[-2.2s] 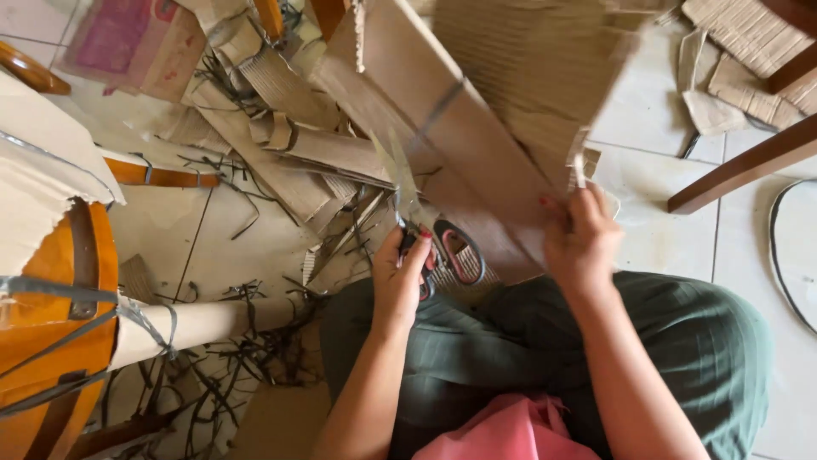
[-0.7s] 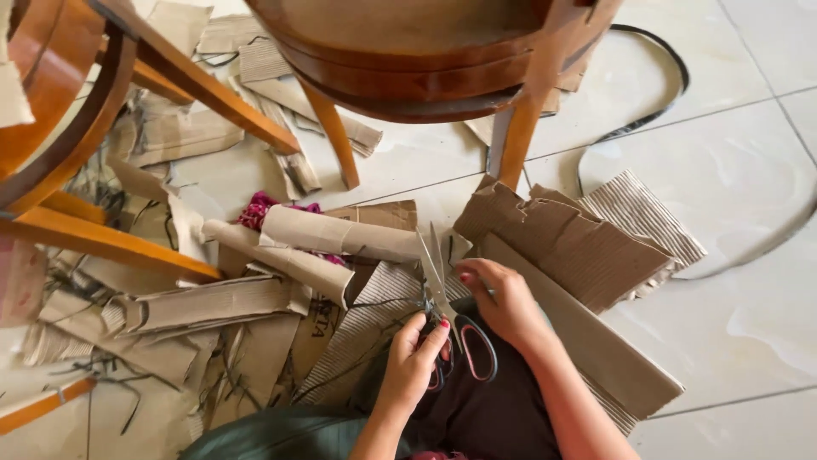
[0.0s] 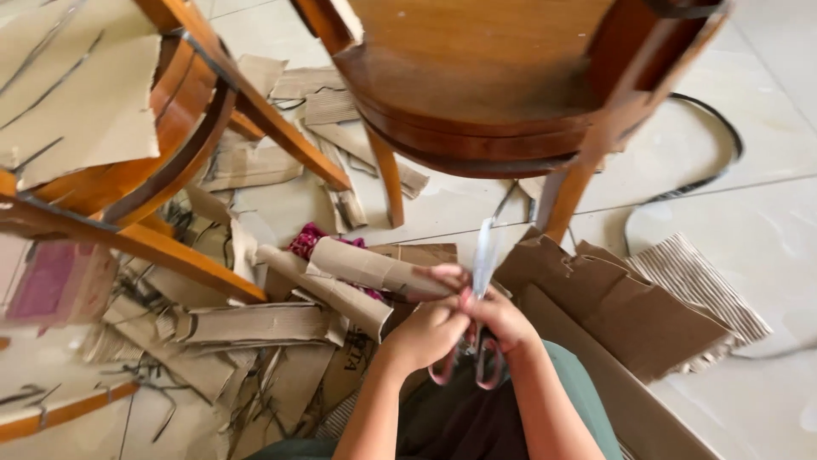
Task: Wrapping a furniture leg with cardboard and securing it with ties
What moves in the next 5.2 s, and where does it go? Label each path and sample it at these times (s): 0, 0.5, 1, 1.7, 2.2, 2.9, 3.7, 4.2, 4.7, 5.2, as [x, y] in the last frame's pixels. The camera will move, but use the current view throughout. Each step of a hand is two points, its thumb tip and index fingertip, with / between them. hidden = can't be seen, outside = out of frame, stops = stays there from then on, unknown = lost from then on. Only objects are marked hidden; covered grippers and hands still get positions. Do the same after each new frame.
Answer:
black-handled scissors: [475, 309] [460, 300] [464, 300] [463, 306] [458, 338] [450, 361] [357, 398] [333, 402] [301, 406] [301, 406]
dark wooden chair with round seat: [492, 89] [492, 89] [511, 112] [541, 142] [532, 134] [534, 172] stops
curled cardboard sleeve: [377, 270] [377, 270] [377, 270] [377, 270] [377, 270] [362, 301] [285, 298] [324, 322] [372, 367] [459, 341]
left hand: [470, 314]/[473, 324] [408, 229]/[385, 203] [404, 181]/[389, 164] [413, 214]/[398, 198] [423, 259]/[404, 244] [414, 330]/[378, 313] [322, 381]/[305, 362] [298, 390]/[296, 361] [254, 425]/[287, 362] [405, 361]/[389, 320]
right hand: [456, 289]/[452, 292] [441, 293]/[438, 294] [451, 294]/[449, 295] [446, 291]/[441, 293] [443, 307]/[441, 310] [435, 344]/[431, 348] [357, 372]/[361, 363] [364, 371]/[345, 327] [344, 373]/[353, 340] [395, 362]/[435, 303]

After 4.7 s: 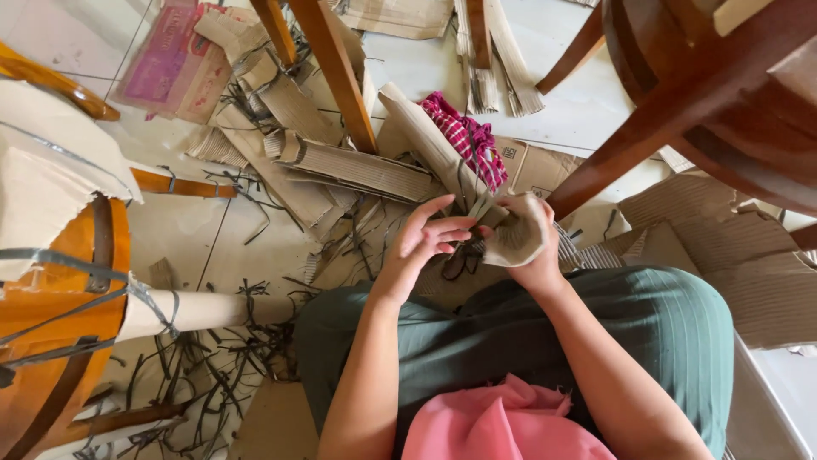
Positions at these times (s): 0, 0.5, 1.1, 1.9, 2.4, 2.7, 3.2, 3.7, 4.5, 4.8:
black-handled scissors: [470, 233] [470, 233] [470, 233] [470, 233] [470, 233] [470, 233] [470, 233] [449, 230] [426, 203] [411, 190]
curled cardboard sleeve: [521, 233] [702, 213] [702, 247] [582, 185] [595, 181] [597, 174] stops
thin black plastic tie: hidden hidden hidden hidden hidden hidden hidden [419, 242] [449, 206] [437, 186]
left hand: [426, 234]/[448, 198] [523, 248]/[524, 205] [502, 253]/[488, 261] [492, 242]/[475, 212] [519, 229]/[523, 201] [530, 262]/[542, 253] [441, 264]/[444, 255] [404, 235]/[403, 229] [413, 180]/[427, 209] [427, 192]/[431, 177]
right hand: [479, 234]/[500, 205] [588, 223]/[653, 179] [637, 209]/[690, 203] [574, 204]/[592, 212] [585, 210]/[598, 204] [589, 210]/[628, 200] [506, 258]/[513, 253] [445, 269]/[439, 257] [427, 268]/[427, 256] [449, 238]/[420, 238]

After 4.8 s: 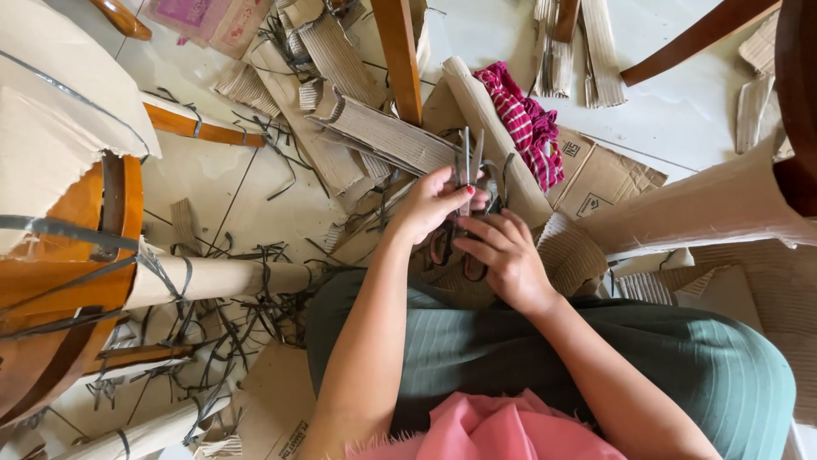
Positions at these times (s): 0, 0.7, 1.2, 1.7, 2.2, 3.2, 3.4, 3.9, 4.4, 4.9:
black-handled scissors: [465, 211] [492, 231] [546, 185] [547, 177] [550, 182] [579, 170] [555, 174] [519, 198] [465, 229] [484, 205]
thin black plastic tie: [485, 185] [435, 152] [447, 162] [476, 162] [481, 157] [504, 200] [488, 169] [401, 153] [422, 153] [444, 158]
left hand: [473, 191]/[480, 172] [417, 137]/[426, 128] [429, 151]/[449, 142] [460, 183]/[490, 162] [468, 175]/[476, 156] [472, 225]/[476, 223] [443, 170]/[456, 169] [381, 142]/[398, 135] [407, 141]/[421, 133] [458, 158]/[444, 143]
right hand: [489, 249]/[456, 243] [493, 267]/[515, 255] [509, 227]/[521, 214] [505, 223]/[511, 203] [503, 217]/[514, 200] [542, 192]/[538, 192] [541, 189]/[513, 196] [567, 210]/[489, 244] [520, 235]/[459, 285] [532, 220]/[477, 259]

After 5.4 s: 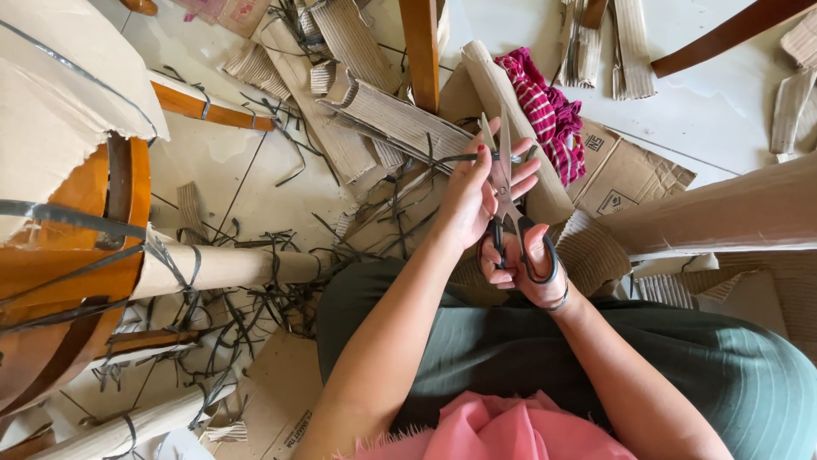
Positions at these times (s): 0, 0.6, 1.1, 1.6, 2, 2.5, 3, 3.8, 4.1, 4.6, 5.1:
black-handled scissors: [508, 207] [506, 211] [512, 206] [507, 207] [514, 205] [507, 205] [509, 204] [508, 207] [553, 189] [582, 184] [608, 173]
thin black plastic tie: [470, 157] [471, 162] [477, 161] [474, 160] [479, 161] [476, 159] [475, 159] [463, 153] [463, 147] [510, 189] [526, 205]
left hand: [484, 142]/[498, 119] [488, 150]/[512, 131] [495, 152]/[519, 134] [489, 149]/[515, 132] [499, 151]/[521, 134] [494, 150]/[515, 132] [489, 148]/[512, 133] [475, 142]/[498, 129] [467, 136]/[490, 125] [529, 195]/[538, 184] [524, 224]/[530, 232]
right hand: [551, 223]/[492, 262] [546, 236]/[486, 268] [523, 229]/[488, 253] [512, 227]/[500, 260] [519, 228]/[497, 252] [511, 229]/[498, 260] [507, 228]/[490, 255] [497, 229]/[507, 278] [522, 212]/[523, 255] [529, 205]/[539, 191] [552, 195]/[556, 188]

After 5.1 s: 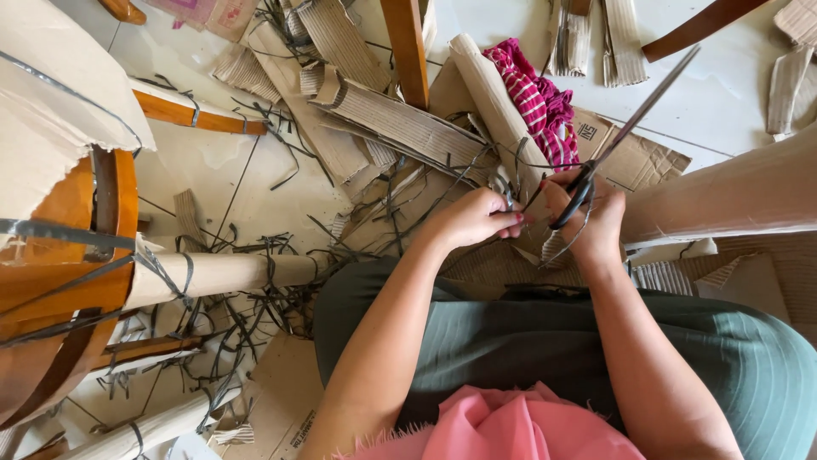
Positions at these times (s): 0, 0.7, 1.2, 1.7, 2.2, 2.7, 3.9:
black-handled scissors: [597, 162] [576, 179] [549, 169] [515, 234] [556, 217] [553, 217] [437, 175]
thin black plastic tie: [517, 198] [473, 155] [544, 248] [381, 146] [364, 154] [414, 150] [408, 149]
left hand: [516, 218]/[523, 225] [458, 180]/[465, 201] [558, 269]/[564, 281] [371, 127]/[387, 129] [319, 137]/[324, 132] [412, 159]/[430, 165] [421, 132]/[427, 144]
right hand: [542, 187]/[546, 180] [542, 184]/[549, 177] [539, 204]/[563, 194] [525, 283]/[539, 257] [556, 268]/[584, 251] [555, 266]/[584, 249] [495, 229]/[498, 204]

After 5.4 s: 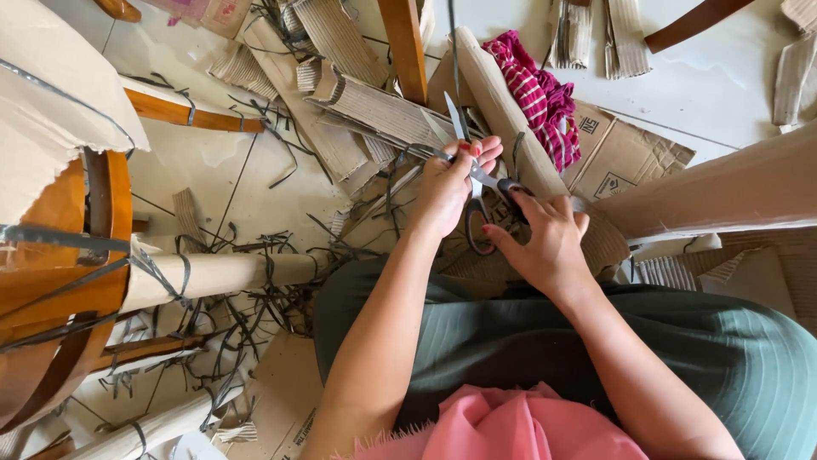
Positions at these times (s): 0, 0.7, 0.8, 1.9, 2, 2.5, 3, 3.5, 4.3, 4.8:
black-handled scissors: [476, 179] [567, 166] [567, 164] [545, 197] [547, 193] [572, 167] [570, 177] [567, 174] [563, 178] [591, 170]
thin black plastic tie: [449, 153] [467, 171] [472, 164] [400, 129] [419, 140] [466, 145] [521, 166] [521, 173] [547, 181] [566, 211]
left hand: [467, 141]/[476, 156] [475, 179]/[483, 195] [473, 173]/[480, 190] [421, 126]/[427, 120] [426, 141]/[441, 151] [473, 152]/[486, 156] [528, 170]/[539, 176] [534, 173]/[534, 154] [537, 212]/[542, 162] [542, 250]/[558, 246]
right hand: [486, 231]/[515, 194] [551, 198]/[568, 195] [554, 202]/[571, 197] [549, 254]/[597, 213] [554, 242]/[595, 220] [577, 211]/[594, 211] [556, 224]/[585, 210] [570, 223]/[583, 209] [538, 222]/[547, 225] [554, 213]/[561, 215]

